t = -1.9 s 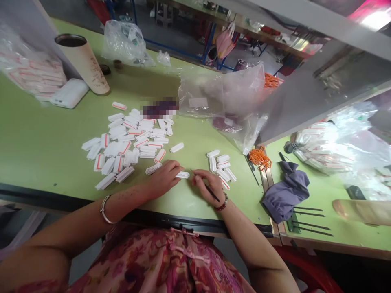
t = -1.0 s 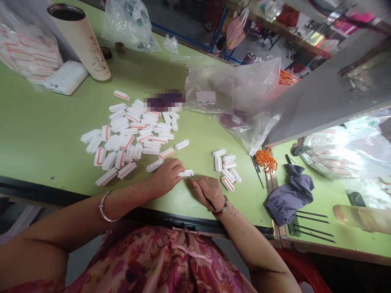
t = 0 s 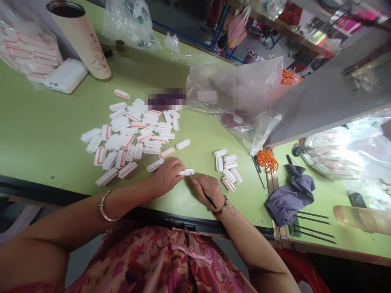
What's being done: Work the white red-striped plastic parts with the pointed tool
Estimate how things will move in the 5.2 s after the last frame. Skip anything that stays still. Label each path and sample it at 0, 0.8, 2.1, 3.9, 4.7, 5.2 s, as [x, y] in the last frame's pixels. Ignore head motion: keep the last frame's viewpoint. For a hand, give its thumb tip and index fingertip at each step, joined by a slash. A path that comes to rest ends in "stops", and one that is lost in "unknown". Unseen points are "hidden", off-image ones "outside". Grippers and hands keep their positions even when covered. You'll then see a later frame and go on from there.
black pointed tool: [206, 197] [204, 198] [203, 198] [213, 168] [215, 188] [209, 187]
left hand: [184, 173]/[184, 174] [184, 174]/[184, 174] [185, 173]/[184, 173] [186, 176]/[187, 164] stops
right hand: [193, 182]/[189, 184] [192, 185]/[186, 184] [189, 184]/[185, 185] [206, 160]/[201, 158] [204, 180]/[200, 180] [200, 180]/[194, 178]

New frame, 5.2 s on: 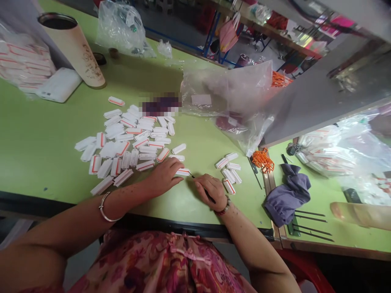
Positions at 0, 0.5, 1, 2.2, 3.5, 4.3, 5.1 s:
black pointed tool: [206, 191] [209, 186] [209, 180] [216, 179] [202, 192] [200, 194] [207, 186]
left hand: [181, 175]/[183, 171] [183, 174]/[182, 174] [185, 175]/[181, 175] [185, 176]/[185, 171] [185, 175]/[184, 174] [185, 177]/[183, 176] [169, 114]/[160, 99]
right hand: [197, 185]/[191, 183] [202, 176]/[196, 183] [202, 171]/[196, 179] [211, 170]/[202, 176] [195, 185]/[189, 186] [194, 185]/[189, 187] [200, 180]/[197, 186]

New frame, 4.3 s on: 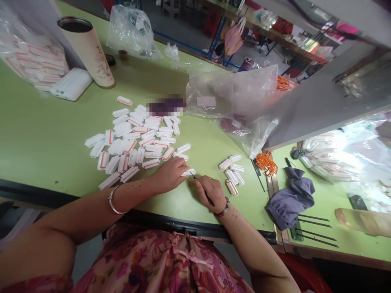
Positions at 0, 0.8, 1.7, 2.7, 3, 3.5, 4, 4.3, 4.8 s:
black pointed tool: [204, 192] [211, 185] [208, 186] [208, 187] [208, 188] [209, 188] [212, 197] [204, 195] [203, 196]
purple smartphone: [167, 106] [172, 104] hidden [82, 69] [83, 72] stops
left hand: [189, 175]/[187, 175] [175, 114]/[166, 100] unknown
right hand: [198, 184]/[193, 186] [204, 178]/[201, 185] [201, 179]/[198, 185] [200, 179]/[198, 186] [200, 180]/[198, 186] [201, 181]/[199, 186] [206, 189]/[198, 188] [196, 189]/[190, 190] [195, 188]/[190, 190]

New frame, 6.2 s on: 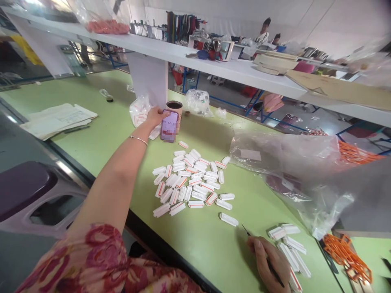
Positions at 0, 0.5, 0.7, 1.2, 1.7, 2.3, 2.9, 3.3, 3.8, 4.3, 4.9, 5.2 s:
black pointed tool: [266, 258] [264, 259] [264, 258] [263, 258] [263, 258] [262, 257] [262, 256] [262, 256] [261, 256] [261, 257] [262, 258] [281, 264]
left hand: [169, 114]/[164, 115] [162, 123]/[160, 120] [166, 122]/[163, 120] [167, 120]/[164, 121] unknown
right hand: [256, 243]/[248, 243] [254, 244]/[247, 245] [253, 243]/[247, 243] [252, 244]/[247, 244] [251, 243]/[246, 244] [250, 244]/[245, 244] [251, 243]/[246, 244] [250, 242]/[245, 245] [250, 242]/[245, 244] [250, 242]/[245, 245] [252, 244]/[246, 246] [275, 250]/[262, 248]

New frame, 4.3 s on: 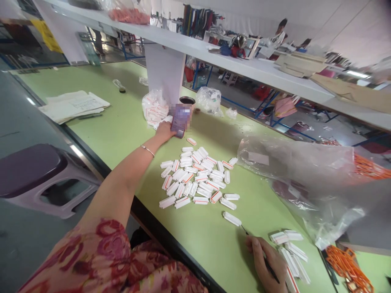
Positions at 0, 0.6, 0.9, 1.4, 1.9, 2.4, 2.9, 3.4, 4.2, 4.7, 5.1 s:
black pointed tool: [263, 256] [263, 257] [283, 266] [329, 292] [270, 264] [260, 263] [260, 264] [253, 261] [254, 258] [278, 271] outside
white red-striped plastic part: [232, 218] [232, 218] [232, 218] [240, 224] [242, 226] [242, 228] [241, 227] [242, 228] [242, 227] [243, 219] hidden
left hand: [176, 133]/[172, 126] [174, 132]/[171, 127] [217, 217]/[222, 212] [236, 227]/[235, 224] [241, 230]/[240, 228] [239, 227]/[238, 227] [238, 226]/[239, 227] [238, 226]/[239, 227] [237, 226]/[241, 227] [239, 221]/[239, 217] [275, 238]/[273, 228]
right hand: [253, 241]/[246, 244] [255, 244]/[248, 244] [278, 252]/[264, 248] [328, 272]/[301, 259] [259, 249]/[252, 242] [251, 246]/[246, 249] [250, 249]/[244, 245] [245, 244]/[240, 244] [247, 244]/[241, 240] [272, 257]/[261, 247] outside/[359, 276]

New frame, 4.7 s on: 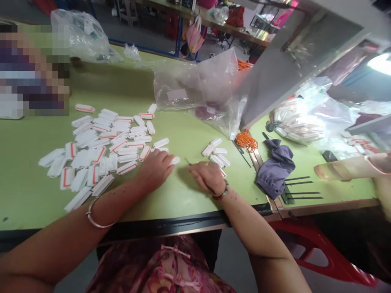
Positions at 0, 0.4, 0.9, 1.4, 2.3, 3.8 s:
black pointed tool: [202, 179] [255, 159] [248, 157] [221, 169] [189, 187] [188, 187]
white red-striped plastic part: hidden hidden [212, 148] [175, 172] [171, 171] [171, 173]
left hand: [172, 164]/[173, 160] [203, 157]/[201, 151] [204, 154]/[211, 146] [174, 179]/[167, 174] [169, 174]/[170, 173] [171, 175]/[168, 176]
right hand: [194, 173]/[188, 172] [258, 145]/[242, 143] [248, 144]/[234, 145] [214, 159]/[205, 162] [180, 181]/[176, 183] [178, 182]/[174, 185]

